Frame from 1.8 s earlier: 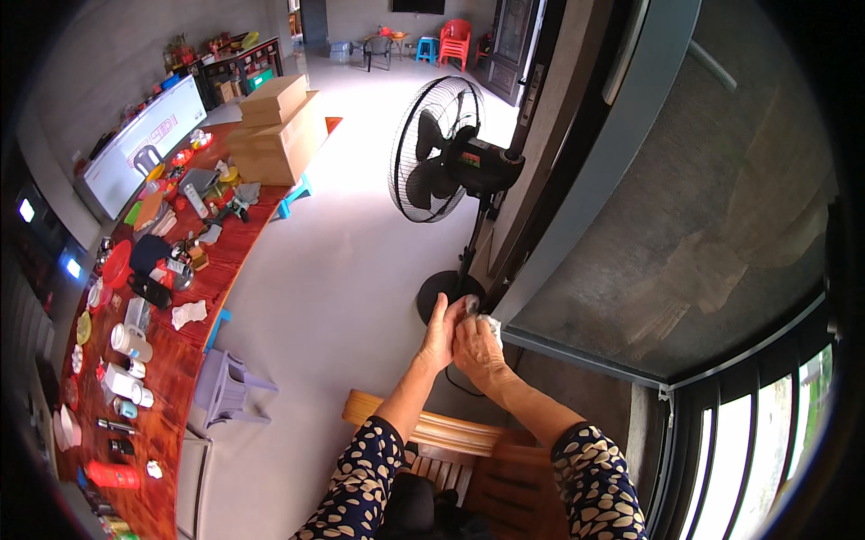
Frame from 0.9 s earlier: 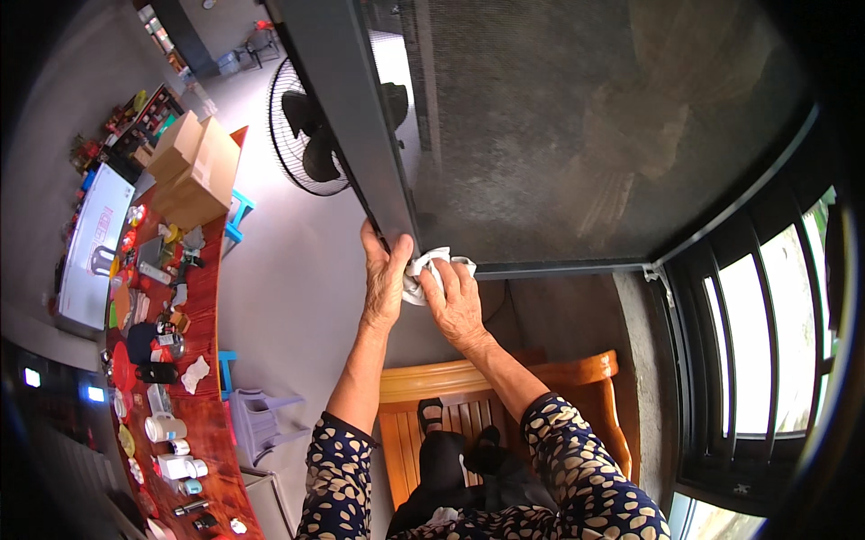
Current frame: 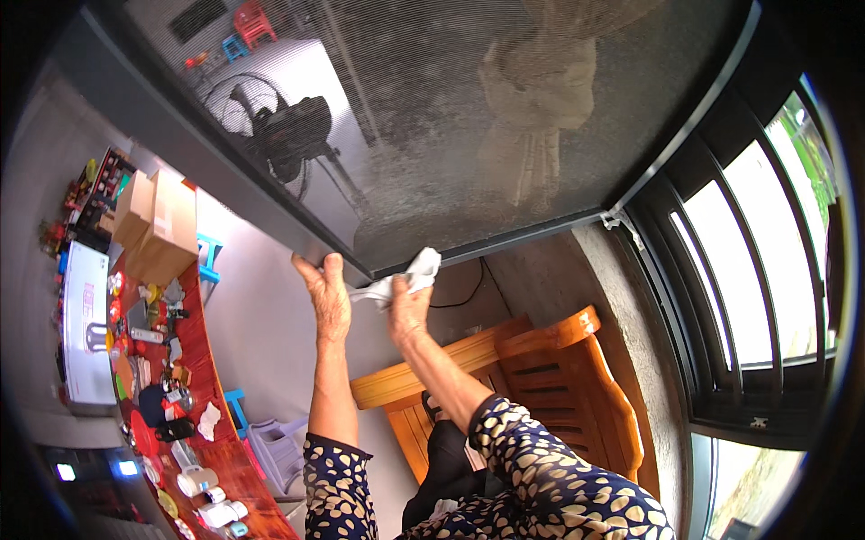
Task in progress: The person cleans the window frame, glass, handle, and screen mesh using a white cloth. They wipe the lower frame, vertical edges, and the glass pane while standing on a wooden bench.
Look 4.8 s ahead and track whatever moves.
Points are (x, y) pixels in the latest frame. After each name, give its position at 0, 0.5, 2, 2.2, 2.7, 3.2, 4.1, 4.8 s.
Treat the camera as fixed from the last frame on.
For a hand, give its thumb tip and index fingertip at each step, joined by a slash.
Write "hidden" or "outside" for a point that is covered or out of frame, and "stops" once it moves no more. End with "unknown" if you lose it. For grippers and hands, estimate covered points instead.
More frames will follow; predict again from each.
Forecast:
white cloth: (406, 277) (500, 250) (407, 272) (386, 267) (208, 128) (153, 132) (764, 103) (700, 69)
gray-framed mesh window screen: (432, 81) (440, 65) (464, 46) (479, 23) outside outside outside outside
left hand: (332, 252)/(304, 241) (318, 256)/(295, 244) (344, 256)/(326, 239) (348, 256)/(331, 241) (192, 216)/(240, 164) (207, 203)/(253, 155) (250, 171)/(206, 153) (221, 182)/(188, 182)
right hand: (396, 277)/(417, 266) (511, 236)/(509, 228) (417, 260)/(410, 257) (385, 260)/(381, 259) (219, 214)/(176, 158) (193, 206)/(125, 127) (760, 112)/(783, 79) (695, 92)/(712, 57)

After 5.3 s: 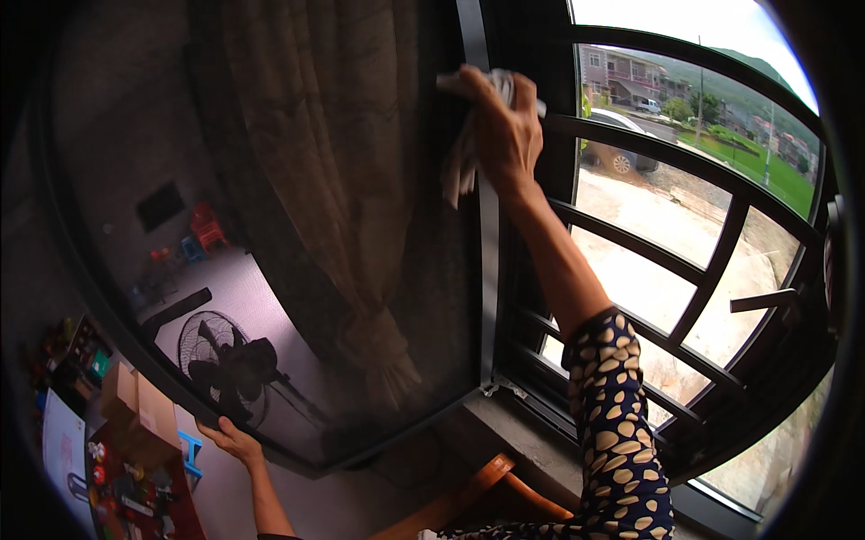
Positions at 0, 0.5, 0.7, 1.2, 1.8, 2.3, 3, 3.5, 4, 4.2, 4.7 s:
white cloth: (484, 115) (483, 83) (484, 111) (491, 196) (490, 345) (415, 428) (405, 429) (430, 452) (414, 457) (402, 440) (408, 444)
gray-framed mesh window screen: (270, 202) (278, 212) (277, 217) (277, 225) (277, 242) (284, 284) stops
left hand: (216, 417)/(197, 411) (222, 423)/(198, 419) (222, 422)/(201, 416) (222, 419)/(204, 411) (238, 423)/(206, 424) (397, 413)/(406, 401) (360, 396)/(383, 388) (360, 428)/(363, 424) (420, 455)/(417, 429) (360, 410)/(391, 399) (382, 411)/(407, 407)
right hand: (487, 103)/(471, 72) (470, 77)/(484, 51) (471, 106)/(490, 78) (489, 188)/(511, 160) (482, 347)/(502, 311) (423, 440)/(430, 389) (454, 422)/(447, 419) (479, 445)/(480, 440) (417, 429)/(429, 388) (409, 473)/(427, 395) (430, 493)/(424, 473)

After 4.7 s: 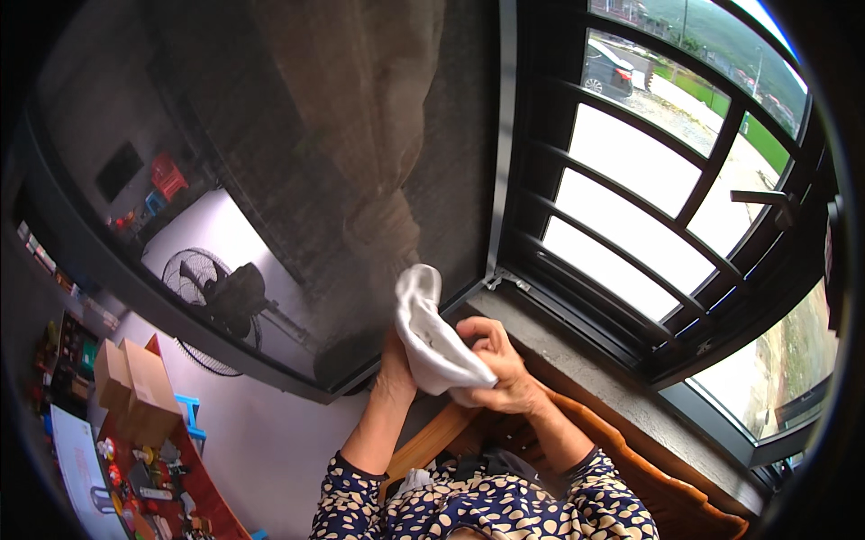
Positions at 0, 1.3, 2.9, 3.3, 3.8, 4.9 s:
white cloth: (432, 337) (490, 26) (495, 231) (489, 159) (492, 233) (474, 290)
gray-framed mesh window screen: (270, 146) (261, 120) (258, 137) (262, 131) (283, 147) (288, 154)
left hand: (398, 306)/(423, 298) (212, 367)/(203, 357) (228, 369)/(205, 370) (230, 364)/(204, 367) (220, 369)/(198, 367) (227, 363)/(207, 363)
right hand: (465, 389)/(457, 367) (481, 53)/(482, 20) (476, 246)/(488, 219) (466, 191)/(486, 157) (466, 238)/(498, 223) (465, 307)/(475, 286)

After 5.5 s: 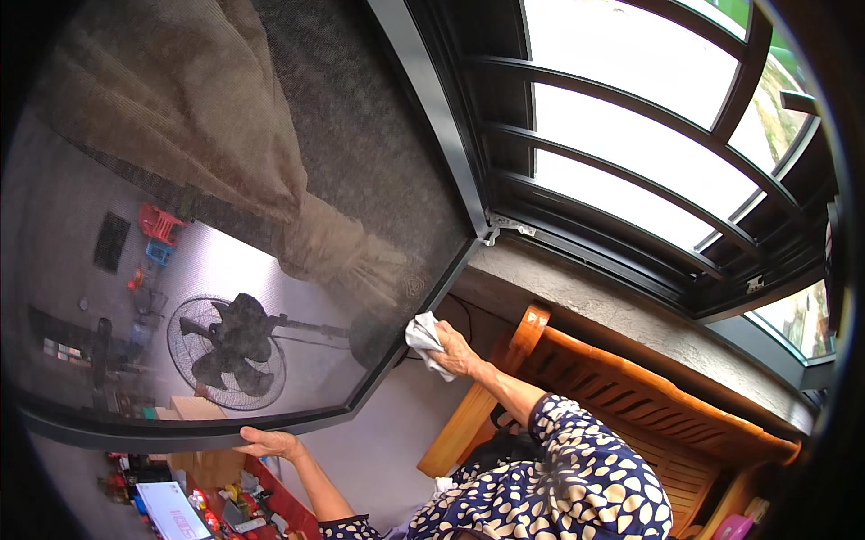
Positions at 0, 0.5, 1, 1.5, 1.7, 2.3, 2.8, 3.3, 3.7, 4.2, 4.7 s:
white cloth: (427, 339) (466, 270) (496, 176) (474, 197) (482, 214) (429, 68) (428, 79) outside outside (702, 17) outside
gray-framed mesh window screen: (223, 186) (229, 188) (219, 174) (208, 174) (201, 169) (168, 163) (168, 164) (167, 161) (171, 161) (173, 169) (175, 167)
right hand: (432, 339)/(428, 314) (453, 273)/(464, 258) (483, 199)/(486, 182) (467, 201)/(474, 185) (477, 213)/(483, 199) (404, 94)/(421, 54) (403, 105)/(411, 60) outside outside (699, 29)/(706, 15) (439, 0)/outside

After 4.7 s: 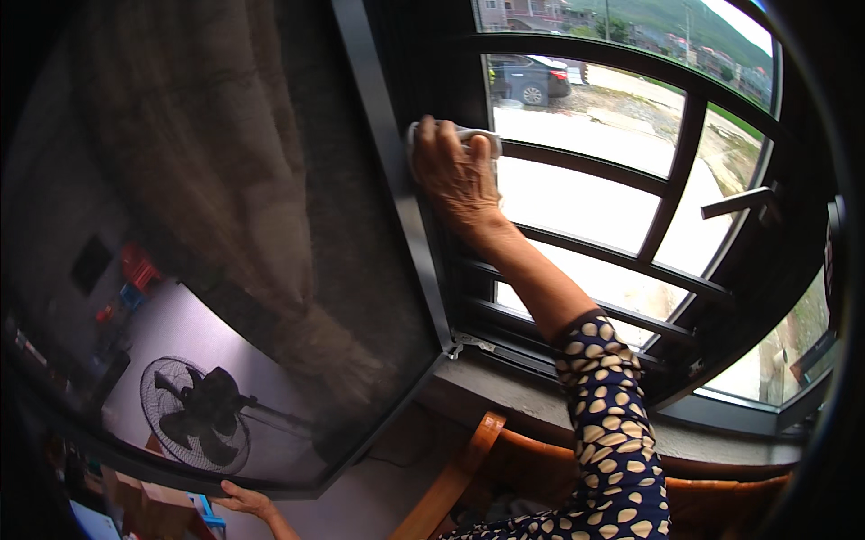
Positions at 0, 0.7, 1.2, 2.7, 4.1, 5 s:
white cloth: (453, 144) (634, 167) (522, 156) (466, 213) (562, 238) (526, 234)
gray-framed mesh window screen: (189, 236) (196, 247) (194, 244) (204, 240) (209, 253) (205, 248)
right hand: (435, 159)/(428, 137) (639, 184)/(647, 157) (512, 171)/(510, 151) (470, 241)/(448, 229) (552, 256)/(545, 247) (517, 254)/(511, 243)

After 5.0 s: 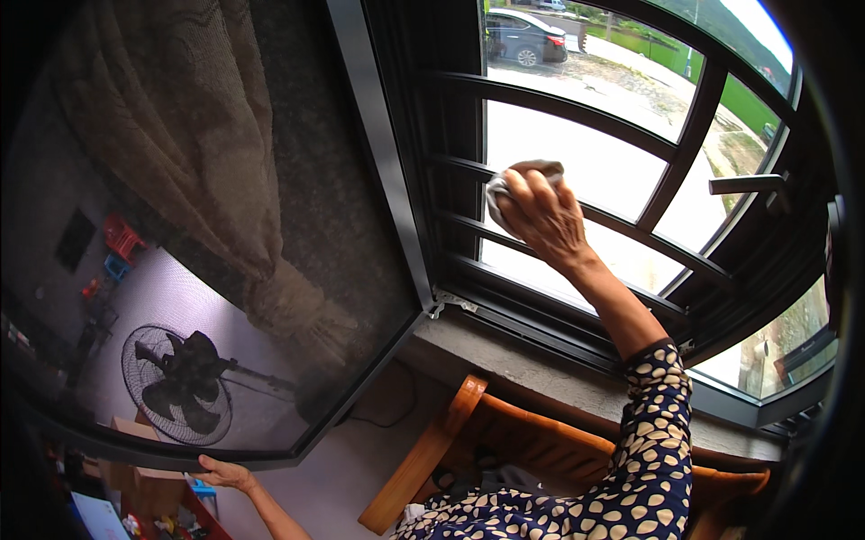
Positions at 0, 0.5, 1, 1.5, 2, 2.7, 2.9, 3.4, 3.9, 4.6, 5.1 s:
white cloth: (520, 190) (445, 219) (497, 237) (489, 236) (544, 257) (556, 267) (567, 274) (662, 310) (628, 299) (677, 294) (678, 263)
gray-framed mesh window screen: (178, 205) (190, 201) (186, 213) (197, 215) (192, 221) (386, 213) stops
glass window sash with lever handle: (608, 128) (608, 128) (608, 128) (608, 128) (608, 128) (608, 128) (608, 128) (608, 128) (608, 128) (605, 115) (594, 104)
left hand: (196, 456)/(186, 458) (195, 460)/(189, 460) (196, 455)/(190, 455) (194, 456)/(189, 456) (191, 446)/(187, 448) (329, 419)/(297, 412) (434, 361)/(422, 342) (531, 282)/(532, 247) (533, 288)/(537, 249) stops
right hand: (510, 211)/(504, 199) (432, 231)/(432, 217) (490, 248)/(486, 237) (481, 245)/(482, 238) (538, 262)/(535, 253) (554, 269)/(551, 257) (563, 274)/(560, 263) (650, 320)/(651, 314) (617, 308)/(617, 295) (676, 289)/(685, 282) (673, 262)/(679, 261)

